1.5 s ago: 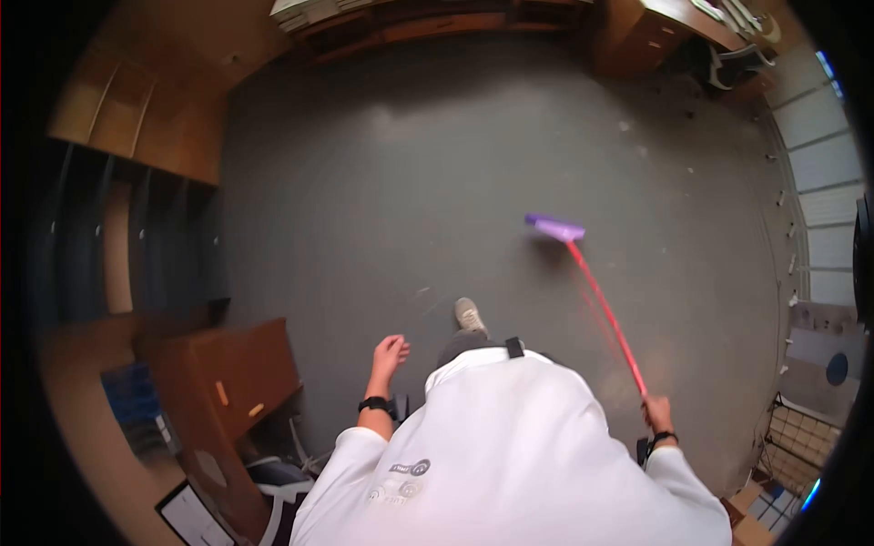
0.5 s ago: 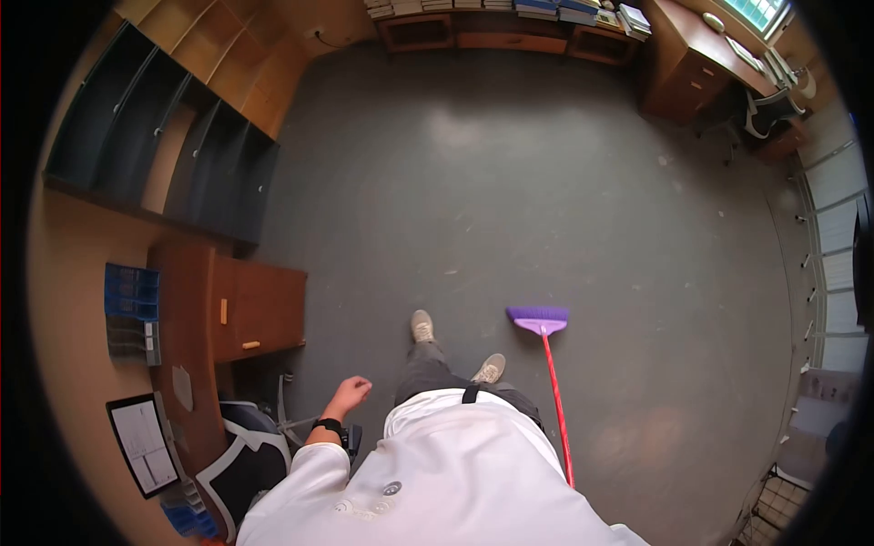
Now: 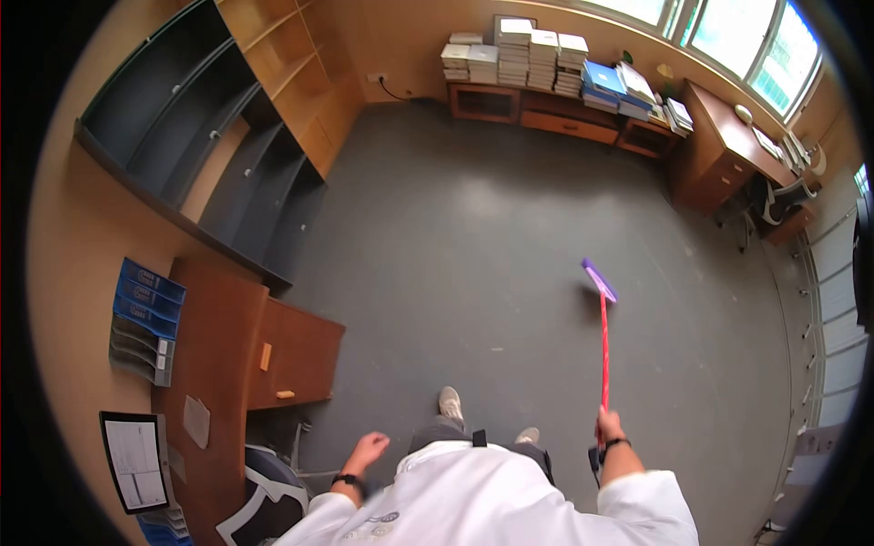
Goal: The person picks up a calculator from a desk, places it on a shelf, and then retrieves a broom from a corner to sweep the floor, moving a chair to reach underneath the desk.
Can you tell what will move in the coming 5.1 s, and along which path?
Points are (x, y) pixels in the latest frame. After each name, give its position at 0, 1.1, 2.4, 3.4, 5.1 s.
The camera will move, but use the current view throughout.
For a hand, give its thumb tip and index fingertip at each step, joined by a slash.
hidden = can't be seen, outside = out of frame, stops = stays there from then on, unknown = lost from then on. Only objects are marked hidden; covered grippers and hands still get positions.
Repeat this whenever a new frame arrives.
purple broom with red handle: (605, 341) (618, 492) (716, 453) (743, 400) (768, 285)
left hand: (387, 441)/(388, 441) (454, 460)/(452, 461) (604, 395)/(597, 396) (701, 385)/(693, 387) (748, 293)/(744, 296)
right hand: (599, 407)/(596, 422) outside (717, 510)/(713, 520) (747, 459)/(744, 465) (790, 330)/(789, 337)

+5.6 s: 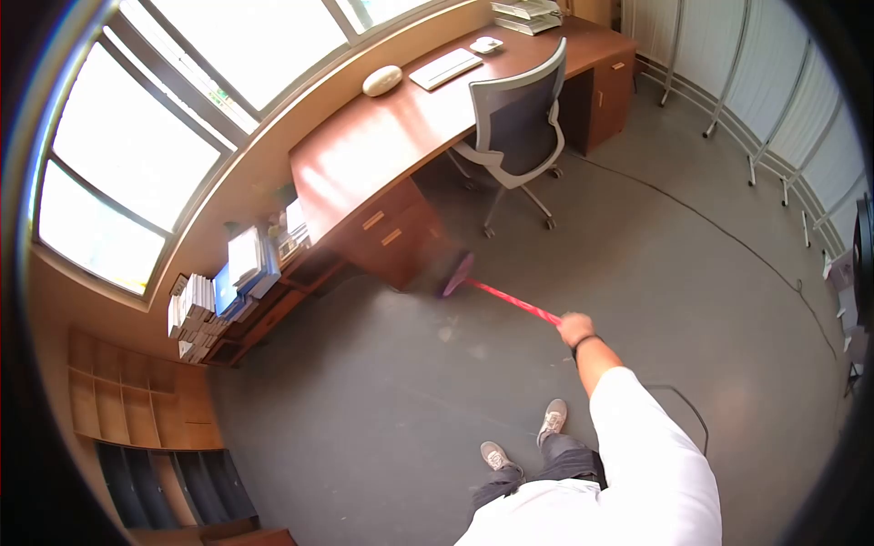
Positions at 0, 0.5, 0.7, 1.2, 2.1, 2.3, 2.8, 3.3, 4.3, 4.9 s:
purple broom with red handle: (552, 383) (609, 354) (576, 304) (566, 278) (650, 194) (637, 157) (599, 152) (616, 191) (652, 206) (657, 204)
mesh office chair with white frame: (515, 136) (515, 136) (515, 136) (515, 136) (515, 149) (514, 157) (497, 214) (505, 248) (515, 217) (541, 164)

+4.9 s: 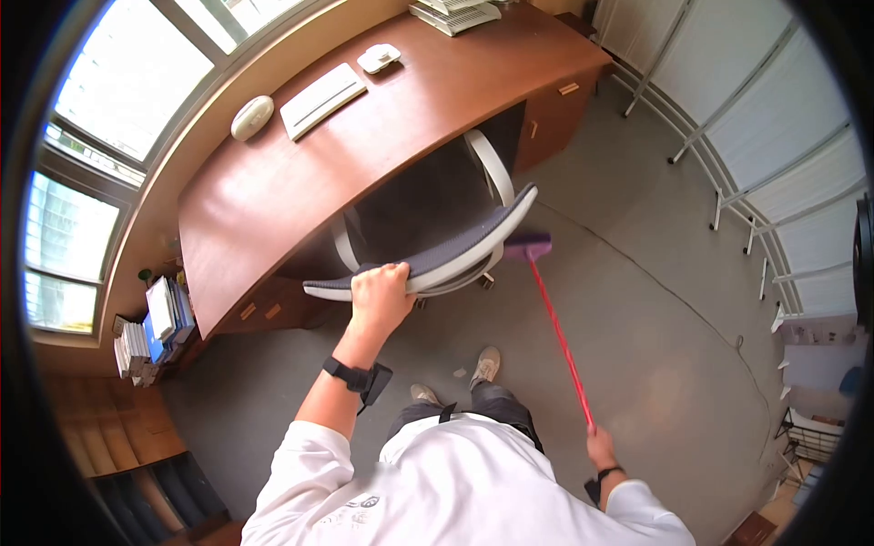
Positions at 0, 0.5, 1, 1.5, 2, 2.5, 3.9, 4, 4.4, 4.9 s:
purple broom with red handle: (557, 330) (565, 330) (522, 394) (382, 326) (465, 441) (507, 423) (545, 475) (534, 506) outside (493, 527)
mesh office chair with white frame: (426, 242) (449, 207) (451, 177) (444, 181) stops
left hand: (407, 291)/(401, 280) (435, 234)/(426, 223) (390, 214)/(396, 179) (296, 431)/(294, 422) (332, 461)/(333, 463) (342, 469)/(342, 463) outside outside outside outside
right hand: (590, 425)/(591, 433) (592, 418)/(595, 424) (575, 487)/(581, 492) (422, 378)/(431, 381) (517, 518)/(528, 520) (512, 475)/(514, 483) (549, 521)/(548, 529) outside outside (494, 536)/(491, 540)

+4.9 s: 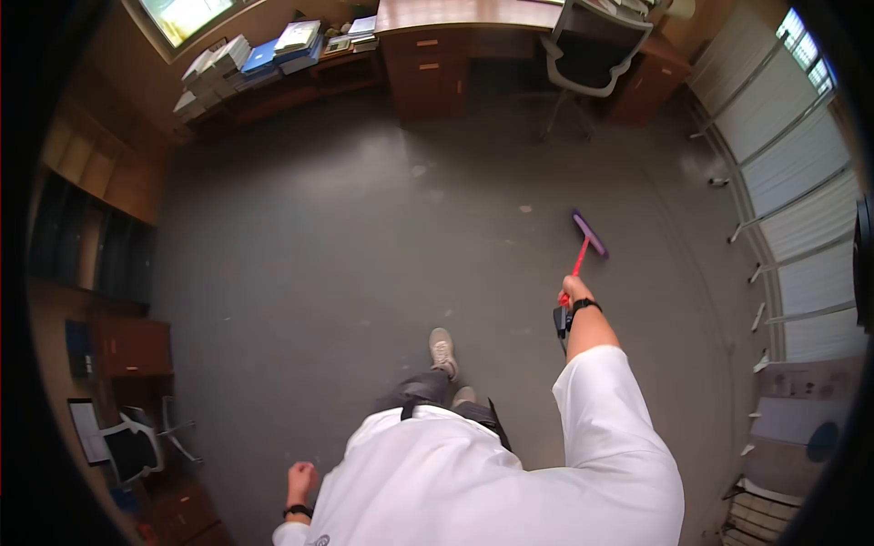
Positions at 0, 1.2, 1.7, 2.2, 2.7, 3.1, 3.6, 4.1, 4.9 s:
purple broom with red handle: (582, 257) (594, 343) (504, 412) (366, 479) (391, 511) (424, 496) (335, 508) (290, 536) (274, 518)
left hand: (312, 464)/(314, 465) (316, 488)/(313, 483) (309, 503)/(311, 501) (269, 464)/(272, 464) (239, 486)/(240, 482) (228, 530)/(230, 529) (233, 530)/(235, 529) (215, 501)/(218, 501) (213, 541)/(214, 540)
right hand: (567, 290)/(562, 297) (579, 396)/(574, 403) (475, 459)/(474, 459) outside outside (397, 525)/(398, 524) (324, 529)/(325, 531) outside (286, 543)/outside

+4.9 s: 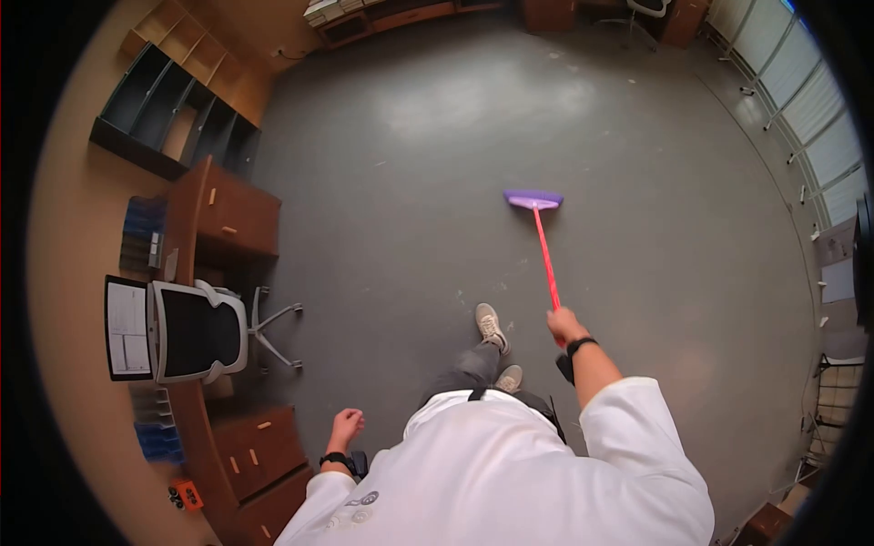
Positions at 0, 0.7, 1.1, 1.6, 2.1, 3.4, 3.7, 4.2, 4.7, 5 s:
purple broom with red handle: (545, 253) (543, 381) (505, 280) (437, 324) (529, 454) (516, 488) (495, 515) (493, 538) outside outside
left hand: (360, 413)/(361, 414) (372, 385)/(370, 377) (308, 436)/(312, 438) (305, 419)/(307, 422) (347, 420)/(349, 419) (339, 501)/(340, 499) (339, 511)/(340, 509) (356, 533)/(358, 531) outside outside
right hand: (549, 316)/(555, 327) (567, 487)/(573, 490) (502, 337)/(504, 352) (476, 400)/(490, 404) (541, 536)/(549, 542) (493, 533)/(497, 534) outside outside outside outside

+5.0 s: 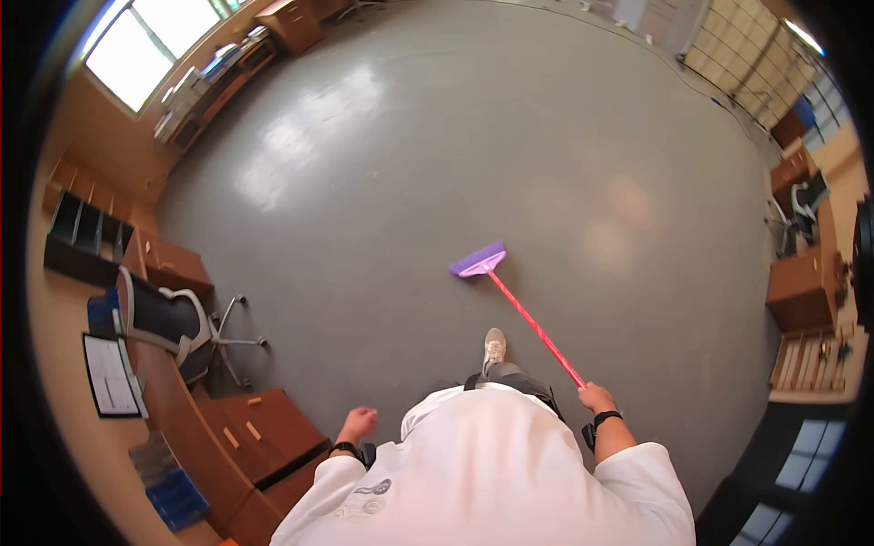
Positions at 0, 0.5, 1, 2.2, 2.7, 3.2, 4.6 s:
purple broom with red handle: (526, 317) (554, 406) (582, 460) outside outside outside outside
left hand: (375, 410)/(376, 413) (385, 400)/(386, 401) (441, 419)/(438, 418) (636, 508)/(632, 506) (673, 528)/(671, 525) outside outside
right hand: (582, 389)/(588, 389) (579, 482)/(577, 490) (594, 516)/(594, 519) outside outside unknown

